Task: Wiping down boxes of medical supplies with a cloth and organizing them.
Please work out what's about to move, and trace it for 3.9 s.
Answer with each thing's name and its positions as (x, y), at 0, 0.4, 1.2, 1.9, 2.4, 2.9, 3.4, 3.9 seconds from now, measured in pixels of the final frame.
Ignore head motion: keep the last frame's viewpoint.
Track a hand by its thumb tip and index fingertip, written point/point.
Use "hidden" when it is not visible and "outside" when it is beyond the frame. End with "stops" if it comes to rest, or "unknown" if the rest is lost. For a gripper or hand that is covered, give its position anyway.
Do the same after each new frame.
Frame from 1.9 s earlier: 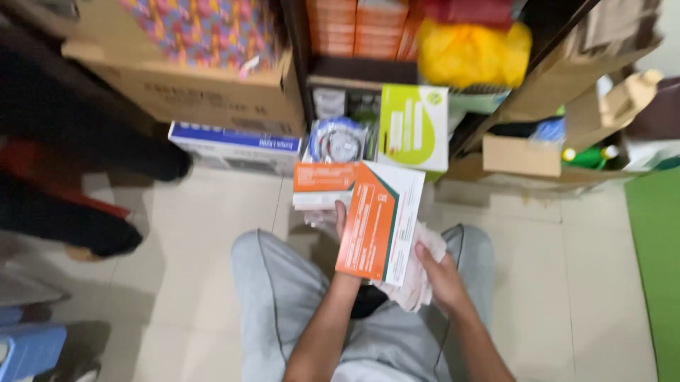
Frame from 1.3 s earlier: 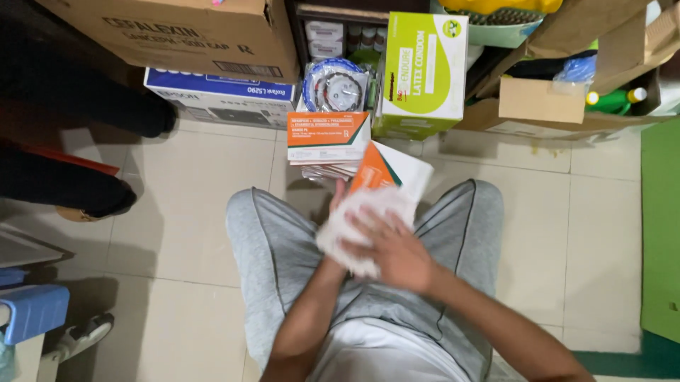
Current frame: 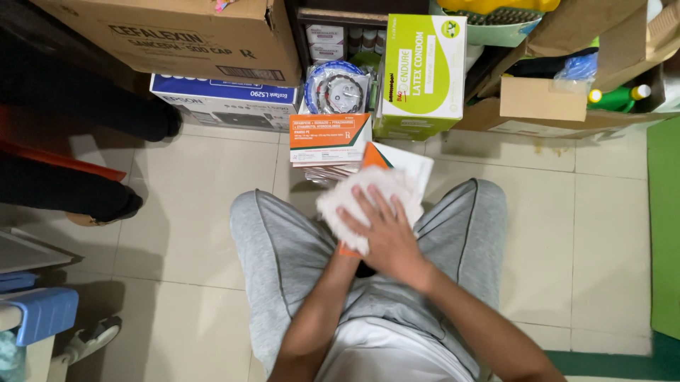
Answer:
white cloth: (363, 209) (409, 161) (370, 235) (348, 223) (369, 226) (390, 215) (410, 196) (391, 261)
orange and white medicine box: (389, 189) (369, 201) (360, 190) (379, 198) (364, 183) (363, 193) (389, 209) (393, 207)
left hand: (336, 183)/(355, 181) (333, 192)/(350, 186) (350, 190)/(372, 172) (352, 184)/(386, 167) (350, 177)/(387, 160) (336, 175)/(382, 158) (374, 180)/(370, 160) (373, 214)/(358, 192)
right hand: (351, 248)/(338, 212) (391, 180)/(403, 159) (348, 262)/(356, 231) (342, 266)/(324, 235) (358, 263)/(341, 232) (379, 246)/(374, 211) (400, 215)/(405, 200) (396, 226)/(404, 215)

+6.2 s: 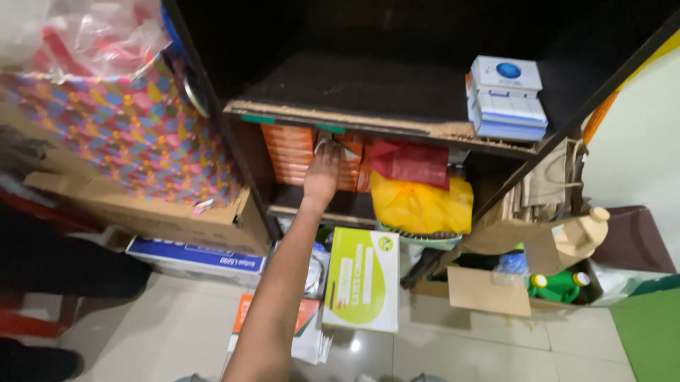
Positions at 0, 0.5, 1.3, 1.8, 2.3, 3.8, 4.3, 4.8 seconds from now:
white cloth: hidden hidden (416, 380) outside outside outside (351, 379) (359, 370)
orange and white medicine box: (340, 149) (346, 145) (309, 290) (304, 372) outside (323, 371) (306, 381) outside
left hand: (332, 164)/(338, 148) (340, 157)/(347, 144) (265, 345)/(273, 319) outside outside/(284, 372) (263, 380)/(300, 364) outside/(281, 372) outside

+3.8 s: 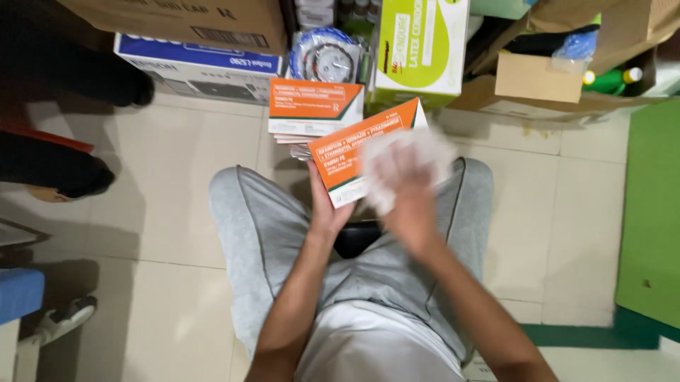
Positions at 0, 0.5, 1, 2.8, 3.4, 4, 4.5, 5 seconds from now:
white cloth: (407, 164) (403, 149) (418, 133) (356, 199) (354, 170) (358, 151) (403, 221) (386, 199)
orange and white medicine box: (367, 152) (350, 160) (364, 185) (337, 196) (334, 199) (339, 200) (371, 159) (308, 128)
left hand: (306, 160)/(340, 148) (286, 175)/(322, 155) (306, 182)/(337, 171) (335, 195)/(345, 174) (344, 216)/(325, 173) (324, 174)/(333, 144) (340, 169)/(315, 154) (304, 144)/(298, 148)
right hand: (366, 202)/(367, 164) (372, 182)/(381, 142) (380, 157)/(390, 115) (332, 234)/(329, 201) (331, 209)/(332, 173) (334, 186)/(336, 146) (390, 214)/(401, 197) (399, 182)/(398, 175)

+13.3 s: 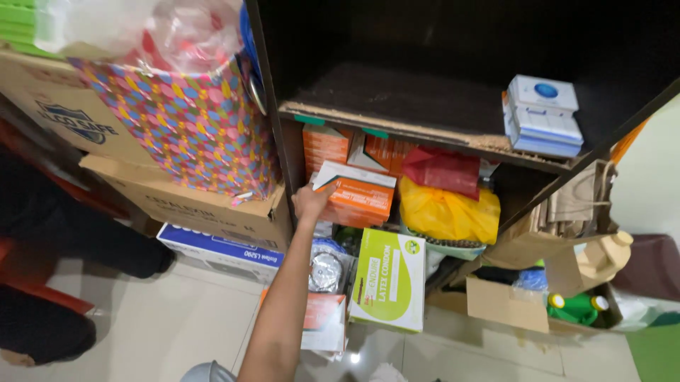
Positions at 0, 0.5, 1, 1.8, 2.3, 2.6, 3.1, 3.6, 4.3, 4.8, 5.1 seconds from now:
white cloth: hidden hidden outside outside (352, 373) outside outside outside (383, 379) outside outside
orange and white medicine box: (354, 186) (339, 176) (324, 284) (333, 334) (339, 367) (342, 364) (335, 357) (324, 345) (344, 377) outside outside
left hand: (335, 189)/(315, 186) (317, 174)/(302, 175) (291, 254)/(291, 249) (291, 324)/(320, 319) (303, 345)/(330, 340) (302, 358)/(326, 355) (295, 330)/(327, 332) (282, 325)/(312, 318) (324, 361)/(328, 342) (312, 380)/(326, 344) outside/(322, 361)

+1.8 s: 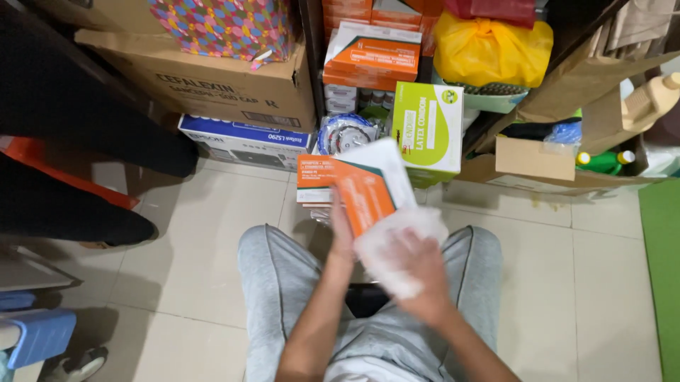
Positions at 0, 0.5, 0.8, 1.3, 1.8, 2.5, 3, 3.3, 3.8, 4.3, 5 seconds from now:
white cloth: (399, 246) (398, 219) (379, 243) (382, 251) (396, 234) (428, 222) (372, 286) (371, 229) (368, 245) (357, 263) (422, 309)
orange and white medicine box: (374, 193) (382, 223) (384, 220) (379, 212) (366, 205) (387, 229) (375, 228) (374, 270) (394, 221) (385, 234) (386, 267)
left hand: (332, 187)/(360, 182) (346, 207)/(370, 203) (346, 217)/(368, 214) (337, 191)/(369, 192) (324, 190)/(351, 184) (366, 220)/(366, 208) (364, 222)/(371, 195) (351, 240)/(368, 212) (354, 210)/(381, 189) (345, 210)/(385, 190) (406, 287)/(412, 244)
right hand: (391, 273)/(384, 258) (376, 260)/(372, 221) (358, 280)/(356, 241) (356, 288)/(355, 250) (371, 270)/(377, 234) (402, 232)/(422, 209) (366, 311)/(368, 279) (352, 264)/(349, 229) (375, 282)/(353, 242) (356, 299)/(344, 260) (434, 287)/(425, 272)

